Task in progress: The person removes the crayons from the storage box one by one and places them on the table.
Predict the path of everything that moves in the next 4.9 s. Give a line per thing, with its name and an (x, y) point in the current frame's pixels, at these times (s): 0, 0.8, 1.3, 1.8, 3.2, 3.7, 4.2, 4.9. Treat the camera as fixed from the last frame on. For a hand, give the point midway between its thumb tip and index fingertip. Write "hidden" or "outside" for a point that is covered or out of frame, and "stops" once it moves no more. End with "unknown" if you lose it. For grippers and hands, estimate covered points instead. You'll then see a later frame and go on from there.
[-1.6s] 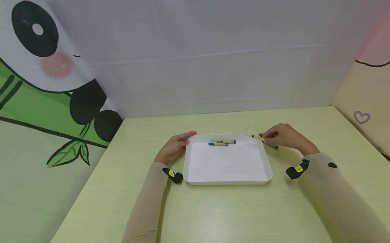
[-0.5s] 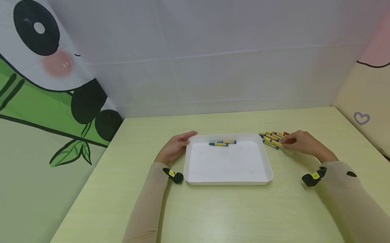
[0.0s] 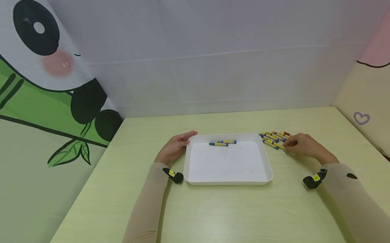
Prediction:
right hand: (278, 148) (276, 147) (267, 135) (251, 132) (220, 146) (219, 149) stops

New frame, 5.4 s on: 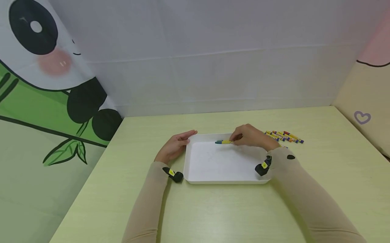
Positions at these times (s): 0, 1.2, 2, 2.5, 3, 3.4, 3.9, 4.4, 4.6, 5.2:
teal green crayon with yellow wrapper: (225, 142) (248, 141) (270, 153) (280, 155) (284, 149) (287, 151) (287, 151) stops
right hand: (227, 143) (251, 143) (272, 156) (279, 157) (285, 152) (287, 153) (287, 154) (286, 153) (284, 150) (268, 139)

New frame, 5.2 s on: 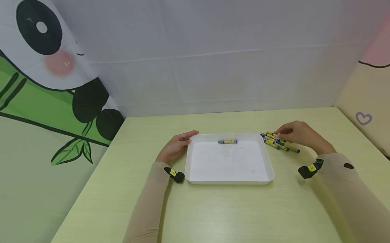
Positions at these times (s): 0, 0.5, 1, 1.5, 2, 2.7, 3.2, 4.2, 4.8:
gray-green crayon with yellow wrapper: (228, 142) (228, 142) (228, 142) (228, 142) (228, 142) (230, 144) (229, 145) (230, 142) (245, 135)
right hand: (270, 135) (254, 131) (241, 133) (234, 138) (230, 142) (229, 147) (230, 147) (234, 143) (249, 137)

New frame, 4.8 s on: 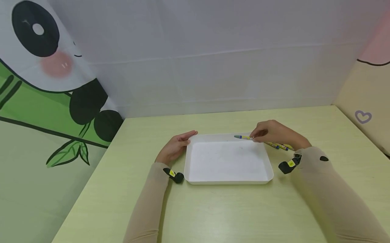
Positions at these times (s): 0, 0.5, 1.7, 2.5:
gray-green crayon with yellow wrapper: (244, 137) (261, 134) (290, 148) (293, 149)
right hand: (246, 140) (263, 138) (289, 150) (293, 152)

